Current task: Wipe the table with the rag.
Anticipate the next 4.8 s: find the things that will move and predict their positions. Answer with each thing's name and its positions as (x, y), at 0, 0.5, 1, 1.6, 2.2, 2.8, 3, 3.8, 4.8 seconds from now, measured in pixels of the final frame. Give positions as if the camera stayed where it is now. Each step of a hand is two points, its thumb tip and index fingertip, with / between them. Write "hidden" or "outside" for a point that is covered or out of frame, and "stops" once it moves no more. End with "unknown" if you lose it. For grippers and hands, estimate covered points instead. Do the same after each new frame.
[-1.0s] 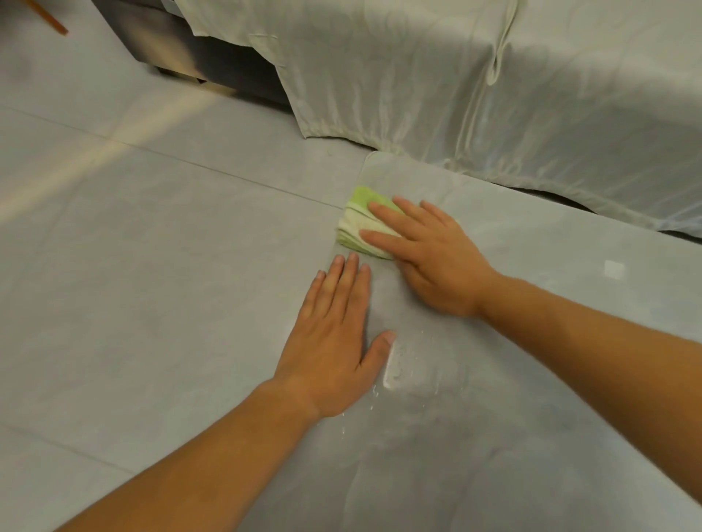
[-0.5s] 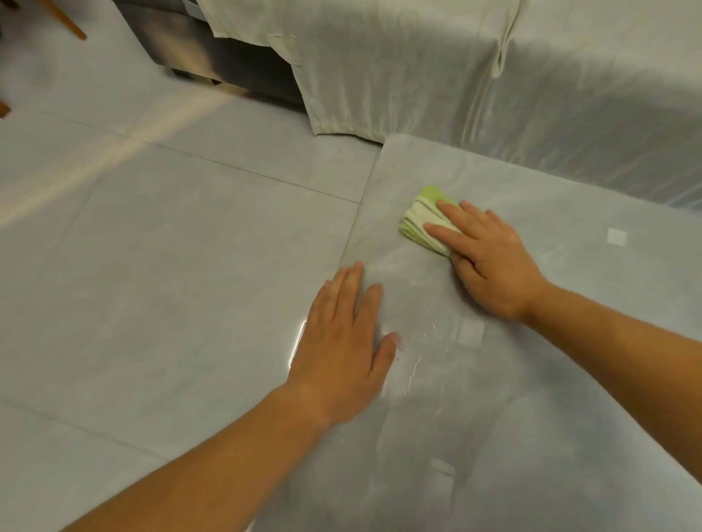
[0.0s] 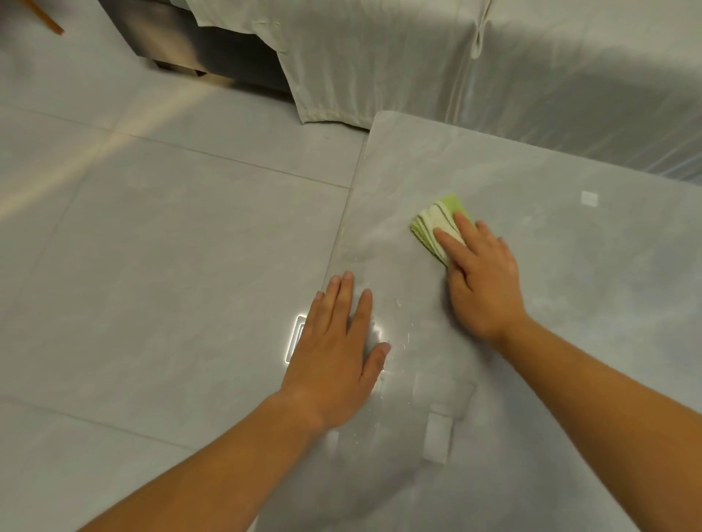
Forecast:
green and white striped rag: (445, 230) (441, 224) (370, 224) (357, 308) (436, 334) (358, 323) (340, 423) (435, 471) outside
left hand: (384, 338)/(364, 283) (378, 370)/(356, 310) (370, 374)/(351, 315) (363, 407)/(340, 344) (353, 471)/(332, 396) (344, 526)/(329, 447) outside/(315, 464) outside/(307, 501) (291, 501)/(286, 443)
right hand: (455, 260)/(439, 229) (443, 253)/(432, 222) (370, 255)/(359, 225) (383, 345)/(351, 313) (447, 373)/(428, 333) (367, 360)/(352, 319) (371, 474)/(334, 434) outside/(420, 473) outside

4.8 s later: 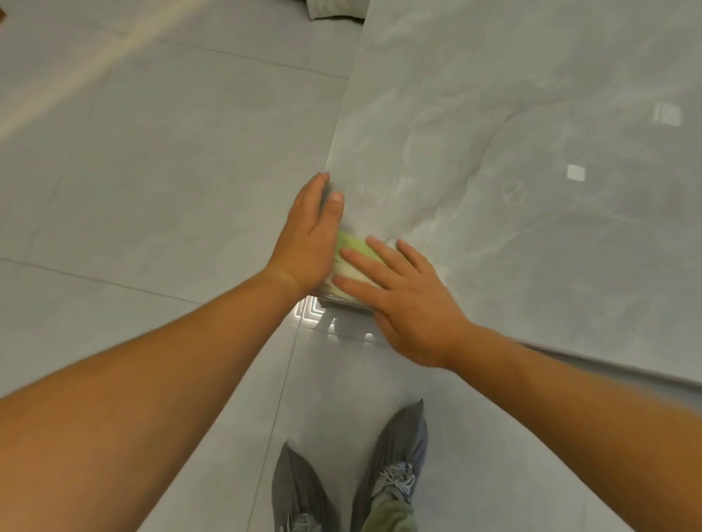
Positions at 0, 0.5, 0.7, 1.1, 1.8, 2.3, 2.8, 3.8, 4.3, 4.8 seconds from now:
green and white striped rag: (351, 267) (449, 196) (437, 220) (461, 232) (551, 266) outside outside outside outside outside
left hand: (334, 194)/(325, 176) (370, 222)/(341, 184) (376, 218)/(344, 182) (433, 201)/(417, 181) (582, 215)/(541, 226) outside outside outside outside outside
right hand: (378, 299)/(341, 272) (444, 239)/(434, 203) (455, 251)/(432, 225) (479, 277)/(462, 238) (537, 264)/(542, 252) outside outside outside outside outside

